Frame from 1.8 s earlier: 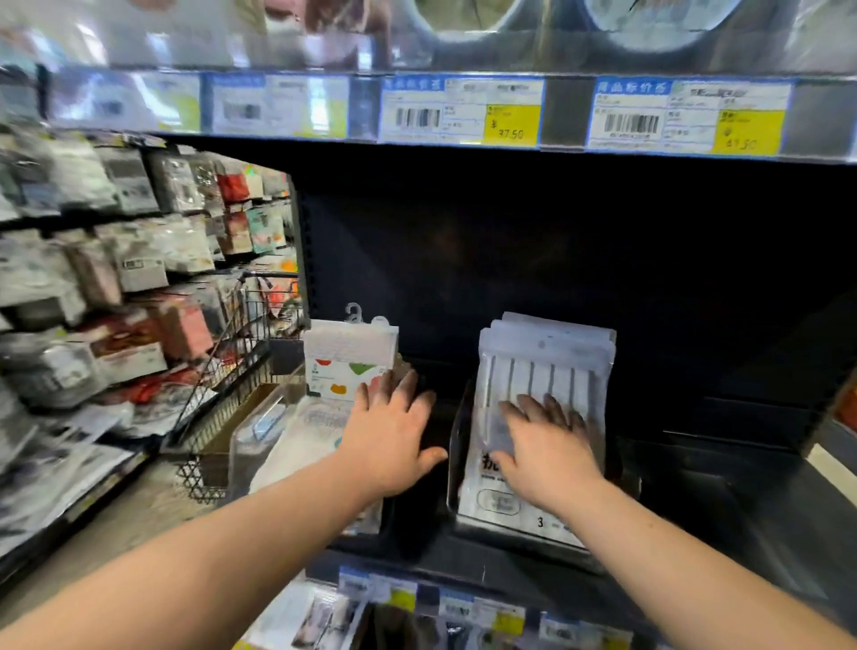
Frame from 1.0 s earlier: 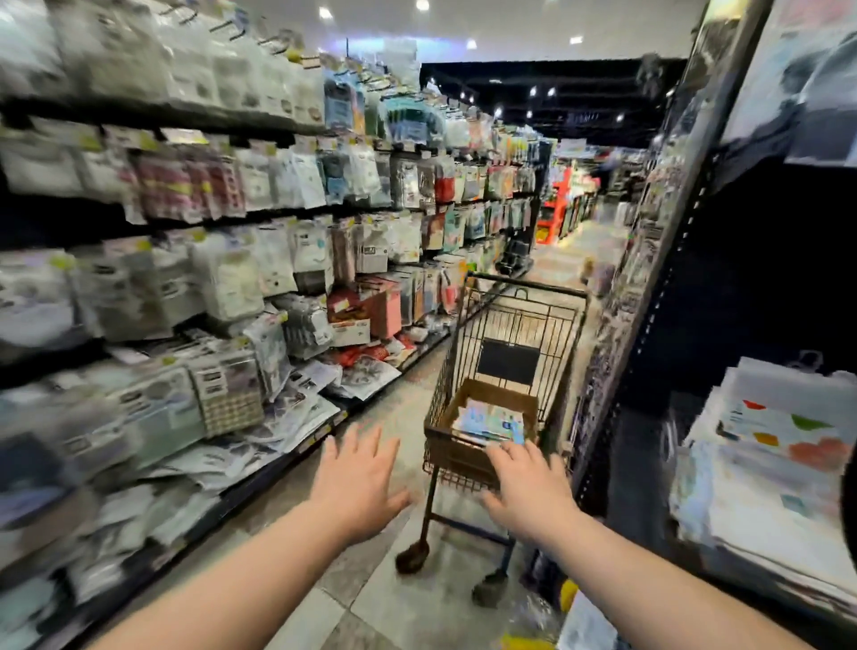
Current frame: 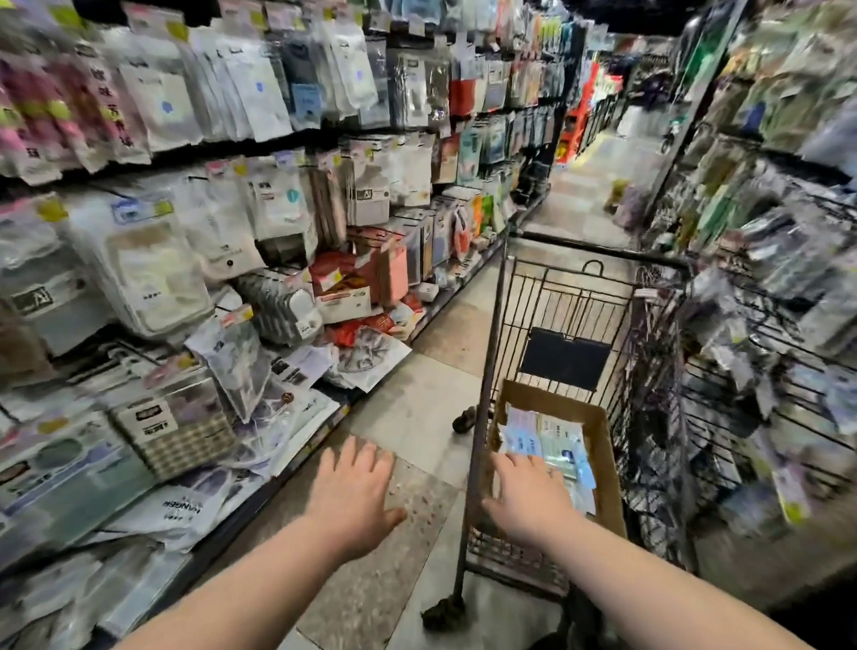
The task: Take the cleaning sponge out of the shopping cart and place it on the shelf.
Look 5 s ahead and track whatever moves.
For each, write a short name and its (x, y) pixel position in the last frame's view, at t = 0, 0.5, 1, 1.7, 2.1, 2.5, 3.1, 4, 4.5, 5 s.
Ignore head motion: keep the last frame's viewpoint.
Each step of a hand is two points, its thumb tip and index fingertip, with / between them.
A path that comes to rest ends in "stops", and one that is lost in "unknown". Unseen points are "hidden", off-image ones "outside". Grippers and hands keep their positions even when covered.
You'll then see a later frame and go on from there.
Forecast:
blue pack of green sponges: (542, 449) (542, 449) (542, 449) (542, 449) (542, 449) (542, 449) (538, 448) (588, 401) (619, 404) (506, 539)
white pack of purple sponges: hidden (533, 505) (533, 505) (533, 505) (533, 505) (533, 505) (535, 503) (595, 450) (606, 451) (386, 628)
left hand: (410, 500)/(391, 438) (439, 386)/(445, 353) (483, 362)/(504, 340) (547, 378)/(565, 372) (545, 416)/(565, 418) (533, 432)/(548, 433) (538, 442)/(535, 434) (587, 393)/(594, 393) (615, 388)/(635, 394) (498, 508)/(534, 521)
right hand: (480, 489)/(489, 447) (503, 416)/(524, 397) (519, 409)/(544, 406) (556, 439)/(574, 451) (540, 467)/(557, 485) (523, 496)/(547, 524) (529, 484)/(537, 530) (586, 446)/(605, 467) (595, 443)/(620, 479) (371, 627)/outside

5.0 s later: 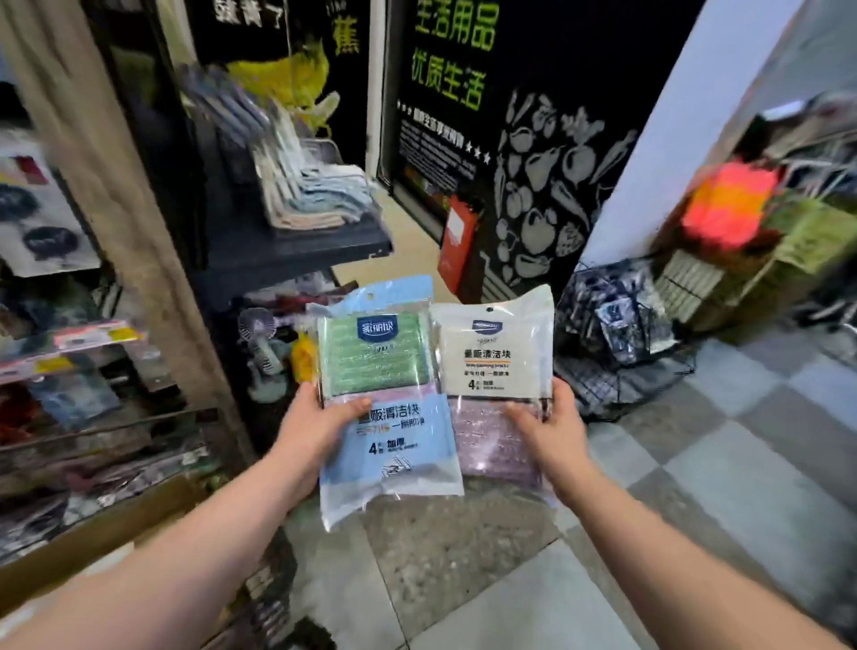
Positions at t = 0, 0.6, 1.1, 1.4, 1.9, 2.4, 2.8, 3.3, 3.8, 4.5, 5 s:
blue pack of green sponges: (384, 399) (528, 310) (542, 217) (550, 191) (507, 166) (432, 129) (388, 122) (358, 116) (263, 69) (212, 95) (194, 115)
white pack of purple sponges: (498, 398) (629, 313) (614, 219) (609, 187) (558, 156) (480, 116) (432, 101) (388, 85) (337, 63) (281, 55) (262, 64)
left hand: (379, 404)/(359, 387) (532, 299)/(491, 283) (540, 210)/(522, 203) (546, 175)/(538, 179) (509, 151)/(502, 154) (438, 107)/(423, 117) (392, 107)/(386, 108) (370, 95)/(360, 102) (289, 54)/(274, 55) (242, 77)/(221, 83) (230, 101)/(215, 108)
right hand: (506, 404)/(529, 376) (647, 315)/(667, 295) (627, 212)/(644, 202) (623, 183)/(635, 173) (569, 154)/(574, 143) (489, 115)/(492, 104) (443, 101)/(442, 90) (395, 87)/(388, 76) (342, 65)/(336, 54) (283, 58)/(274, 47) (256, 73)/(247, 64)

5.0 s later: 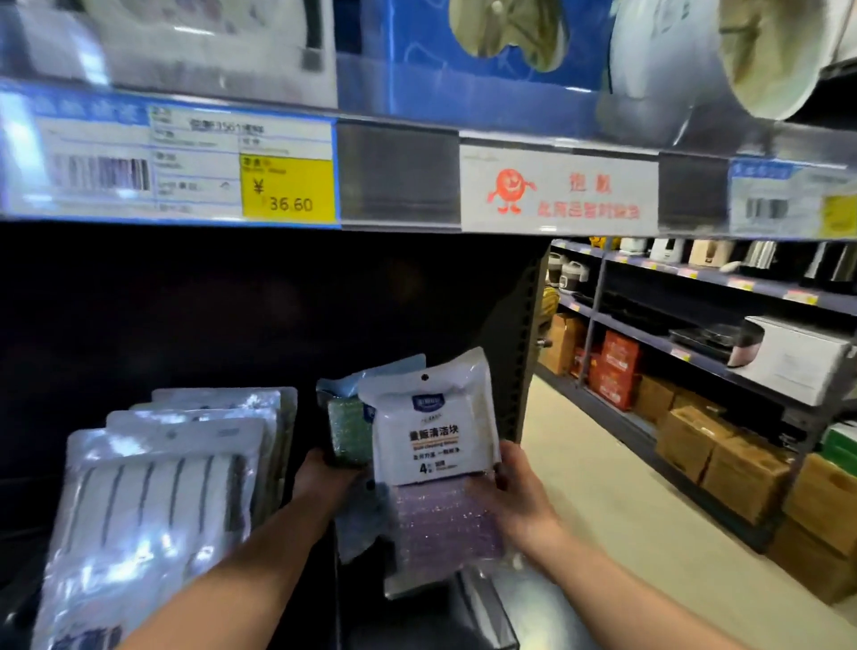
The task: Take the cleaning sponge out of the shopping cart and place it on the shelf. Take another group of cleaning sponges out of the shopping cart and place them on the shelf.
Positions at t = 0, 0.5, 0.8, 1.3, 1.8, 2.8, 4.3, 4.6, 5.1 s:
blue pack of green sponges: (354, 449) (375, 392) (377, 408) (377, 408) (377, 408) hidden hidden hidden hidden
white pack of purple sponges: (435, 472) (398, 483) (395, 507) (406, 525) (412, 565) hidden hidden hidden hidden
left hand: (369, 473)/(342, 464) (324, 442)/(329, 467) (381, 495)/(349, 479) (375, 496)/(351, 465) (306, 552)/(268, 487) unknown
right hand: (455, 476)/(476, 450) (418, 490)/(429, 465) (413, 506)/(423, 482) (422, 515)/(422, 472) (339, 524)/(332, 459) unknown

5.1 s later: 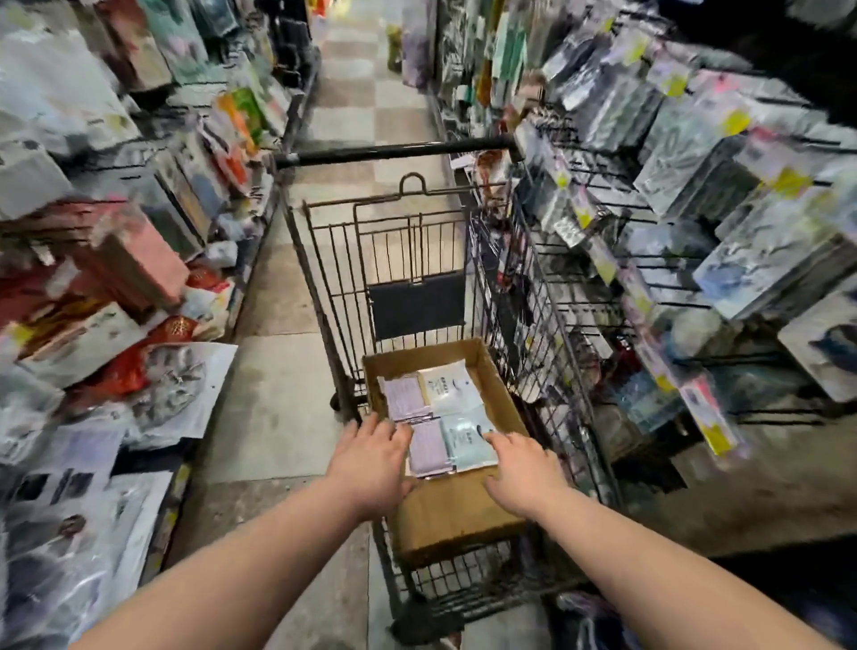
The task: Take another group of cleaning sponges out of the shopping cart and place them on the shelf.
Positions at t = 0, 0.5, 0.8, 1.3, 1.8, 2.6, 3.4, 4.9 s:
white pack of gold and purple sponges: (427, 393) (427, 393) (427, 393) (427, 393) (432, 413) (448, 393) outside hidden
pale green pack of purple sponges: (449, 445) (449, 445) (449, 445) (449, 445) (460, 458) (487, 443) outside hidden
left hand: (419, 473)/(411, 416) (443, 427)/(453, 399) (435, 403)/(442, 385) (422, 400)/(428, 377) (423, 414)/(420, 394) (438, 393)/(441, 384) outside unknown
right hand: (483, 474)/(485, 432) (490, 466)/(511, 454) (467, 463)/(486, 467) (446, 454)/(467, 471) (455, 461)/(466, 472) (480, 448)/(497, 459) outside unknown

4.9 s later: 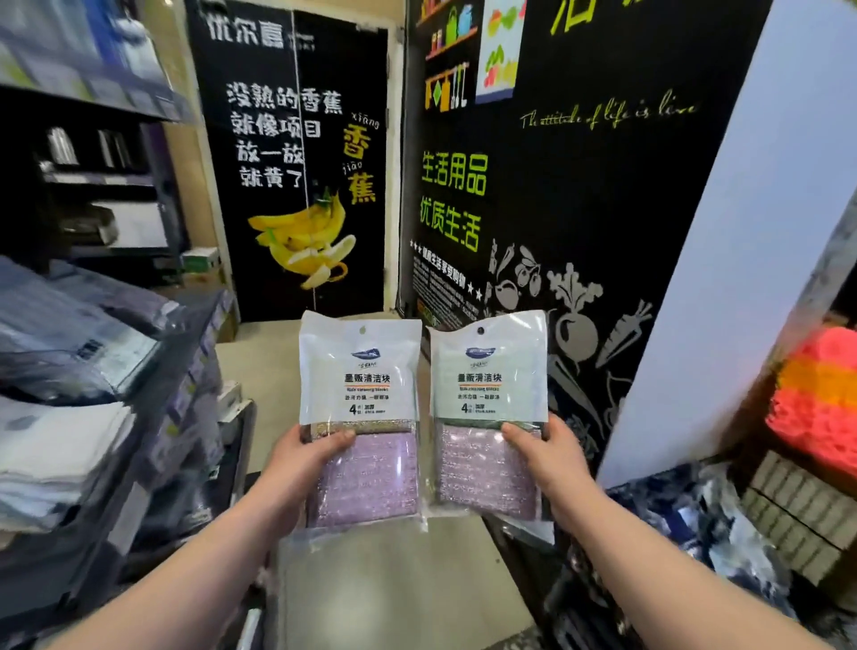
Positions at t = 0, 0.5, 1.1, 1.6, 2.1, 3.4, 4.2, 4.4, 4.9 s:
white pack of gold and purple sponges: (360, 422) (361, 359) (297, 299) (253, 282) (204, 272) (144, 255) (137, 274) (142, 278) (135, 282)
pale green pack of purple sponges: (490, 420) (452, 335) (367, 274) (306, 252) (249, 248) (148, 270) hidden hidden hidden
left hand: (358, 433)/(347, 426) (362, 363)/(353, 357) (297, 298)/(289, 295) (258, 283)/(246, 284) (208, 274)/(194, 277) (156, 255)/(131, 267) (144, 281)/(125, 279) (155, 277)/(127, 277) (164, 289)/(118, 287)
right hand: (501, 425)/(514, 413) (457, 341)/(461, 334) (373, 278)/(378, 275) (310, 257)/(308, 254) (251, 253)/(245, 248) (154, 292)/(137, 278) (157, 280)/(137, 279) (175, 289)/(147, 285) (173, 294)/(143, 292)

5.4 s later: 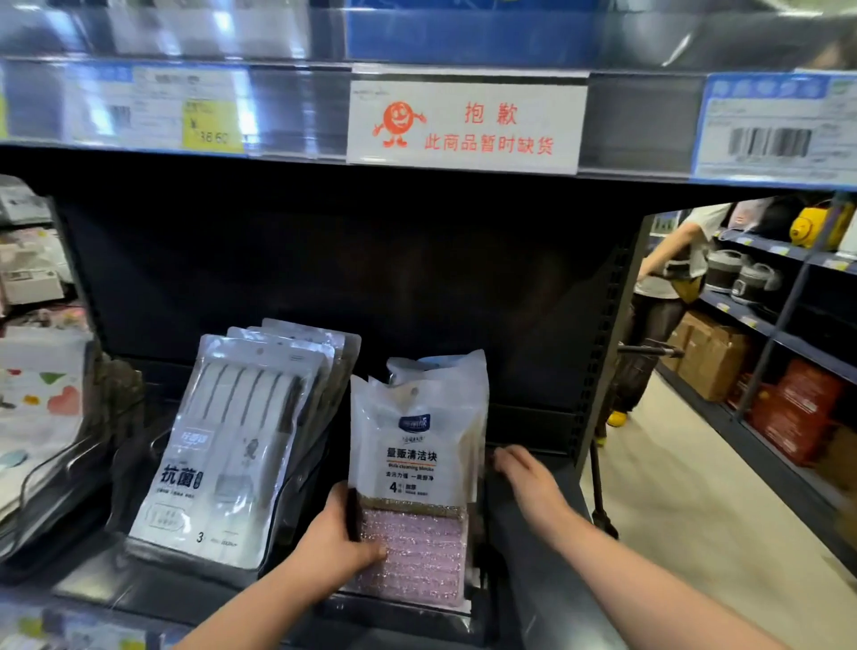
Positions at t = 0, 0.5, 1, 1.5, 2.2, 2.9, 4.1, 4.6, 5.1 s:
blue pack of green sponges: (426, 363) (430, 363) (428, 362) (432, 345) (433, 343) (446, 349) (450, 352) (450, 352) hidden
white pack of purple sponges: (453, 375) (443, 377) (436, 374) (426, 370) (448, 360) (446, 365) (444, 369) (444, 369) hidden
white pack of gold and purple sponges: (415, 496) (433, 494) (439, 491) (431, 496) (412, 497) (424, 489) (420, 499) (425, 495) (421, 503)
left hand: (387, 545)/(363, 480) (418, 502)/(367, 412) (428, 527)/(360, 447) (430, 534)/(348, 452) (385, 535)/(360, 493) (400, 548)/(358, 469) (398, 533)/(346, 461) (394, 528)/(362, 458) (244, 479)/(224, 441)
right hand: (492, 457)/(492, 470) (480, 401)/(484, 393) (462, 391)/(463, 388) (475, 416)/(475, 376) (465, 416)/(476, 373) (472, 408)/(485, 374) (457, 468)/(486, 434) (455, 499)/(481, 450) (393, 396)/(395, 355)

